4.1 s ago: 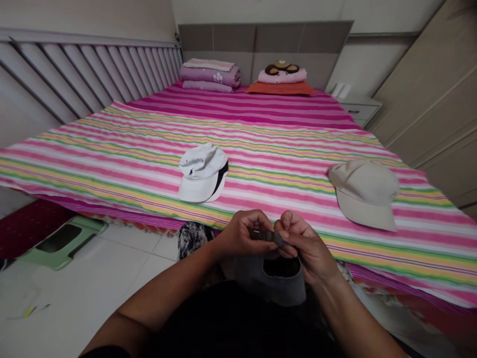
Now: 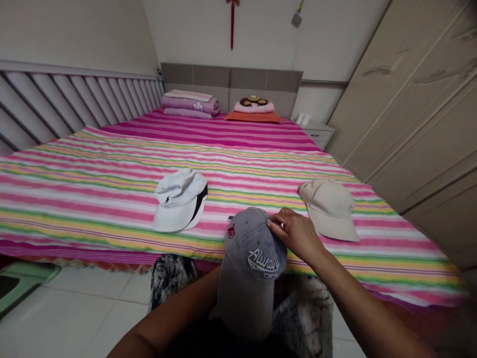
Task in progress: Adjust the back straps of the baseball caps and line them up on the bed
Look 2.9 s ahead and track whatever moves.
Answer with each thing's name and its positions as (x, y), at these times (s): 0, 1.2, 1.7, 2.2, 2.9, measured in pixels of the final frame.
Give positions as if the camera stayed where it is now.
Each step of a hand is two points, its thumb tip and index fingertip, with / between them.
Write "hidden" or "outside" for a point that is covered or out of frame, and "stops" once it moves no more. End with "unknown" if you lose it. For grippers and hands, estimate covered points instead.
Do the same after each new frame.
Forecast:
gray baseball cap with white lettering: (250, 266) (284, 234) (285, 241) (289, 202) (288, 206)
right hand: (269, 223)/(270, 224) (310, 235)/(300, 226) (314, 228)/(308, 222) (312, 207)/(307, 201) (308, 223)/(306, 218)

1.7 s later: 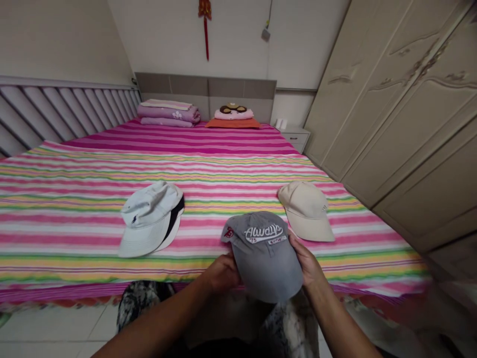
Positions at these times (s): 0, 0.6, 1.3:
gray baseball cap with white lettering: (262, 252) (267, 209) (266, 213)
left hand: (242, 264)/(246, 257) (257, 212)/(254, 209) (256, 223)/(253, 213)
right hand: (288, 236)/(283, 229) (288, 212)/(284, 206) (286, 228)/(285, 223)

